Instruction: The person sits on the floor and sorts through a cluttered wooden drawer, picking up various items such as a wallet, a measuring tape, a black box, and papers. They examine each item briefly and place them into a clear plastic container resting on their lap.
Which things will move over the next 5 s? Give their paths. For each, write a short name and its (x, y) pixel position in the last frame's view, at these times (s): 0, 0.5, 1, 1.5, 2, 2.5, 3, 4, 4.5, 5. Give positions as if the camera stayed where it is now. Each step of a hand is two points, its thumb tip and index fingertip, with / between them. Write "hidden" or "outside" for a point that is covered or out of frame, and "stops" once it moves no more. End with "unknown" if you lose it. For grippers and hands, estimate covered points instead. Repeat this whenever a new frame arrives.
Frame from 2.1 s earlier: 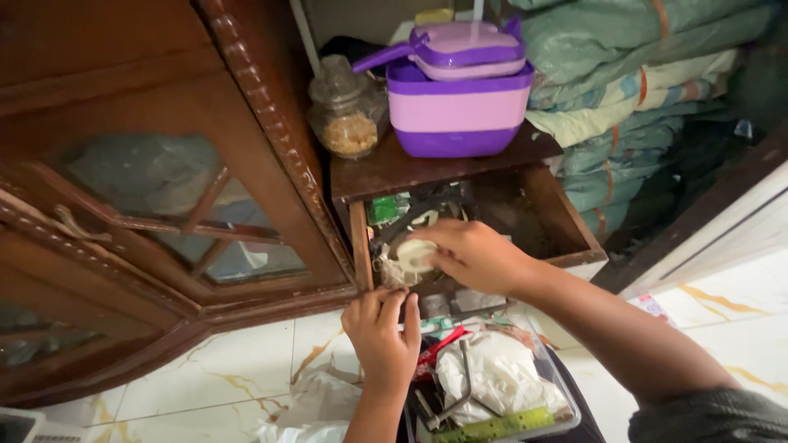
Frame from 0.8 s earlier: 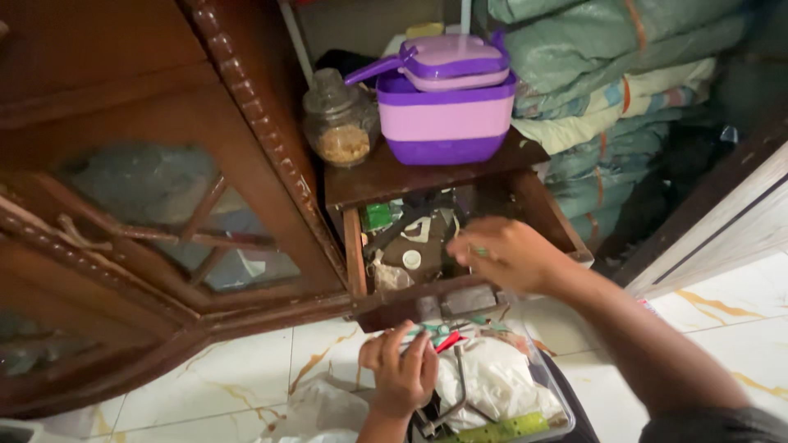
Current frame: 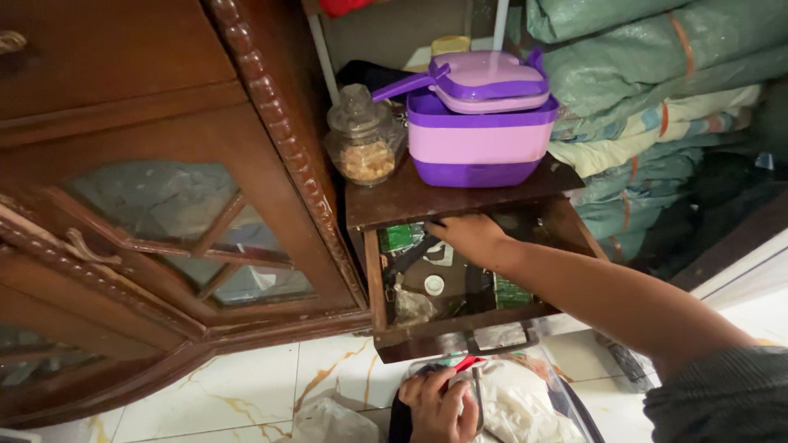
black Bostanten box lid: hidden (425, 234) (415, 248) (486, 234) (461, 327) (463, 342) (546, 321) (510, 335) (488, 346) (471, 348)
black box base: hidden (425, 234) (415, 248) (484, 235) (457, 335) (456, 351) (456, 357) (448, 348) (451, 349) (463, 354)
coiled black cable with yellow tie: hidden (455, 296) (498, 281) stops
left hand: (465, 390)/(464, 383) (455, 386)/(454, 379) (452, 388)/(452, 381) (445, 366)/(422, 340) (438, 367)/(412, 264) (428, 400)/(411, 282) (410, 399)/(411, 282) (447, 397)/(427, 283) (456, 399)/(427, 286) (446, 406)/(421, 287)
right hand: (454, 238)/(431, 226) (462, 300)/(455, 290) (447, 281)/(426, 229) (525, 259)/(518, 230) (476, 420)/(476, 308) (482, 424)/(496, 307) (598, 384)/(548, 295) (546, 415)/(523, 304) (509, 422)/(502, 314) (492, 431)/(486, 322)

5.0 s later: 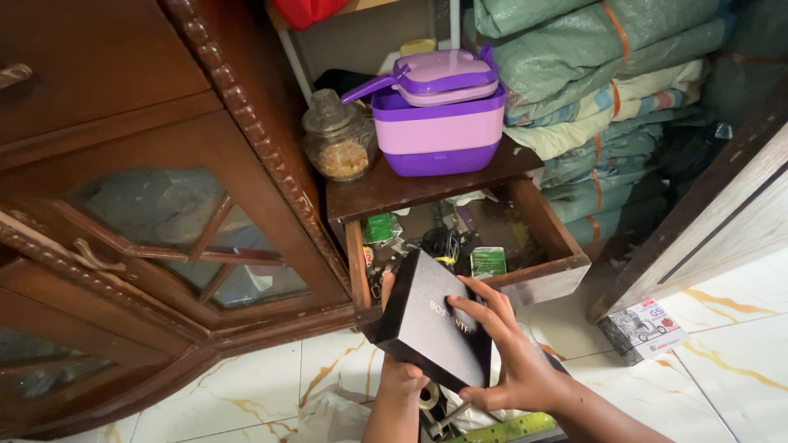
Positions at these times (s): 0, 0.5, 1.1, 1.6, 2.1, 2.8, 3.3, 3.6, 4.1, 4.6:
black Bostanten box lid: (437, 322) (442, 315) (460, 307) (472, 326) (436, 348) (445, 358) (584, 299) (574, 296) (521, 424) (485, 426)
black box base: (430, 329) (437, 320) (460, 311) (472, 331) (433, 350) (439, 358) (433, 357) (435, 348) (420, 336) (407, 331)
left hand: (414, 376)/(392, 273) (420, 369)/(389, 274) (418, 335)/(410, 294) (430, 370)/(419, 322) (356, 336)/(416, 291) (368, 333)/(431, 294) (354, 330)/(420, 290) (360, 346)/(422, 289) (359, 370)/(397, 289) (345, 386)/(379, 294)
right hand: (460, 397)/(453, 299) (487, 322)/(480, 279) (497, 300)/(500, 248) (502, 330)/(503, 274) (463, 393)/(468, 283) (477, 404)/(452, 311) (579, 296)/(546, 259) (533, 320)/(503, 286) (467, 390)/(446, 370) (481, 420)/(452, 396)

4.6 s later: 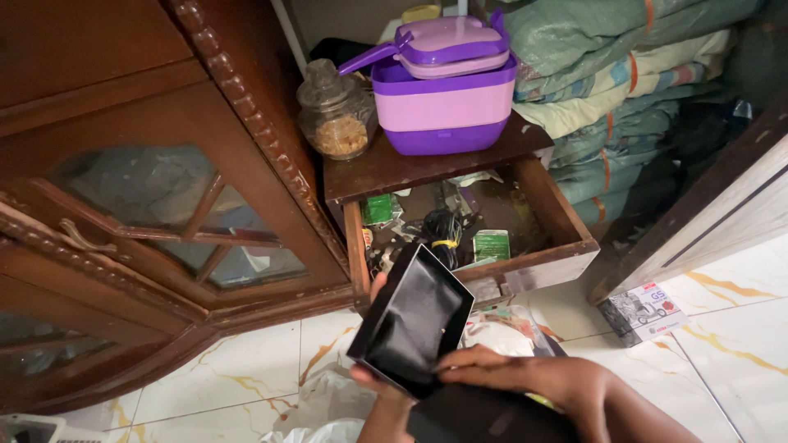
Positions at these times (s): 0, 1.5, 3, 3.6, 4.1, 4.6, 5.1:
black Bostanten box lid: (490, 416) (502, 411) (442, 338) (443, 348) (367, 401) (312, 413) (266, 347)
black box base: (414, 320) (418, 319) (437, 342) (442, 352) (368, 403) (313, 415) (267, 349)
left hand: (349, 376)/(385, 281) (353, 347)/(391, 272) (368, 312)/(438, 281) (420, 376)/(410, 323) (365, 426)/(355, 386) (338, 436)/(318, 424) (305, 372)/(293, 370)
right hand: (487, 410)/(457, 385) outside/(465, 356) (483, 380)/(427, 295) (481, 397)/(449, 330) (431, 403)/(410, 339) (418, 374)/(405, 342) (438, 355)/(423, 337)

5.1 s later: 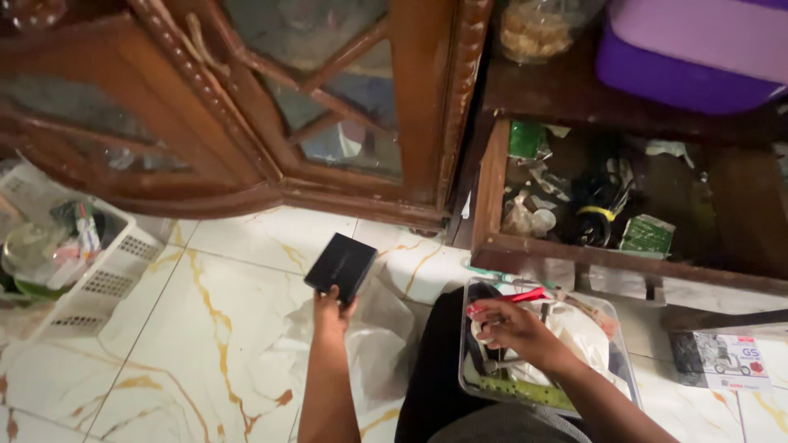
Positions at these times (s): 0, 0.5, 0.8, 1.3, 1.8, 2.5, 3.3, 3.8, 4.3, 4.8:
black Bostanten box lid: (341, 267) (391, 255) (392, 247) (441, 318) stops
black box base: (341, 269) (390, 258) (392, 249) (439, 320) stops
coiled black cable with yellow tie: (597, 209) (597, 209) (597, 209) (597, 209) (597, 209) (691, 200) (606, 411) (511, 404) (506, 407) outside
left hand: (337, 285)/(325, 278) (377, 283)/(362, 272) (376, 275)/(369, 263) (368, 251)/(363, 242) (511, 274)/(517, 269) (564, 273)/(568, 259) (549, 351)/(551, 350) (510, 319)/(502, 295) (528, 320)/(501, 302) (536, 332)/(502, 315)
right hand: (488, 334)/(476, 309) (480, 330)/(469, 311) (488, 328)/(478, 310) (497, 344)/(491, 334) (609, 279)/(572, 261) (693, 230)/(687, 174) (616, 441)/(594, 373) (522, 425)/(491, 386) (519, 422)/(489, 389) (624, 416)/(588, 376)

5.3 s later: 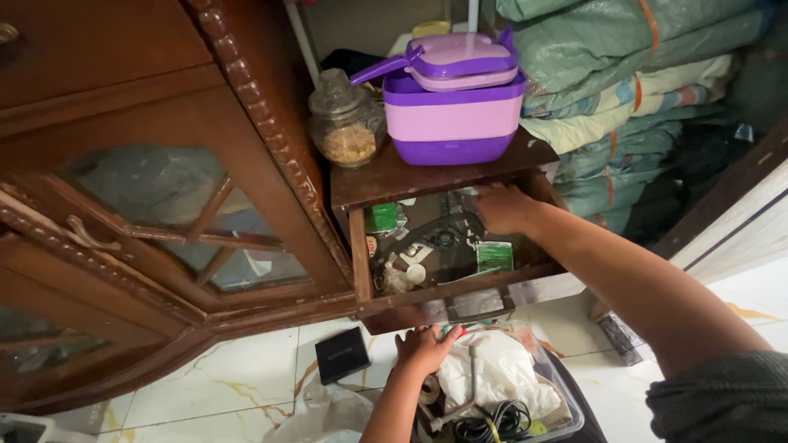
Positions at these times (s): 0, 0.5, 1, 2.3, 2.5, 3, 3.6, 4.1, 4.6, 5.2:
dark strap with buckle: (438, 233) (438, 233) (438, 233) (448, 234) (452, 230) (484, 202) (457, 222) (460, 332) (488, 382) (488, 396)
folded white paper: hidden (519, 263) (477, 385) (490, 396) stops
left hand: (459, 330)/(438, 328) (478, 356)/(467, 336) (449, 402)/(448, 372) (444, 310)/(443, 293) (423, 298)/(419, 280) (484, 264)/(457, 221) (460, 278)/(442, 224) (479, 330)/(474, 312) (504, 415)/(474, 344) (460, 423)/(461, 401)
right hand: (484, 220)/(476, 207) (553, 268)/(547, 253) (503, 380)/(495, 367) (471, 224)/(458, 213) (481, 200)/(459, 187) (530, 187)/(509, 154) (515, 238)/(506, 208) (516, 360)/(506, 353) (507, 407)/(482, 376) (505, 417)/(485, 382)

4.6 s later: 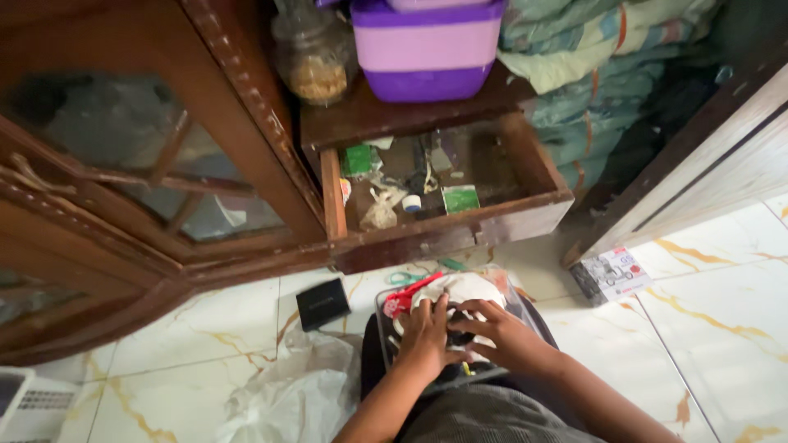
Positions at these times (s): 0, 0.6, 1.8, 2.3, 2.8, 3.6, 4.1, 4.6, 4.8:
small blue jar with white cap: (412, 204) (412, 204) (412, 204) (404, 180) (400, 258) hidden hidden hidden hidden
black wristwatch: (417, 178) (417, 178) (417, 178) (417, 178) (417, 178) (417, 178) (417, 178) (403, 190) (403, 191)
left hand: (471, 360)/(444, 296) (430, 370)/(431, 349) (429, 312)/(428, 297) (434, 311)/(436, 305) (418, 306)/(411, 293) (393, 355)/(393, 347) (419, 244)/(416, 229) (397, 216)/(404, 209) (400, 220)/(402, 214)
right hand: (473, 352)/(450, 324) (471, 362)/(453, 331) (438, 208)/(426, 199) (416, 206)/(404, 205) (427, 292)/(419, 276) (425, 337)/(414, 327) (453, 206)/(444, 195) (432, 213)/(411, 189) (427, 213)/(415, 201)

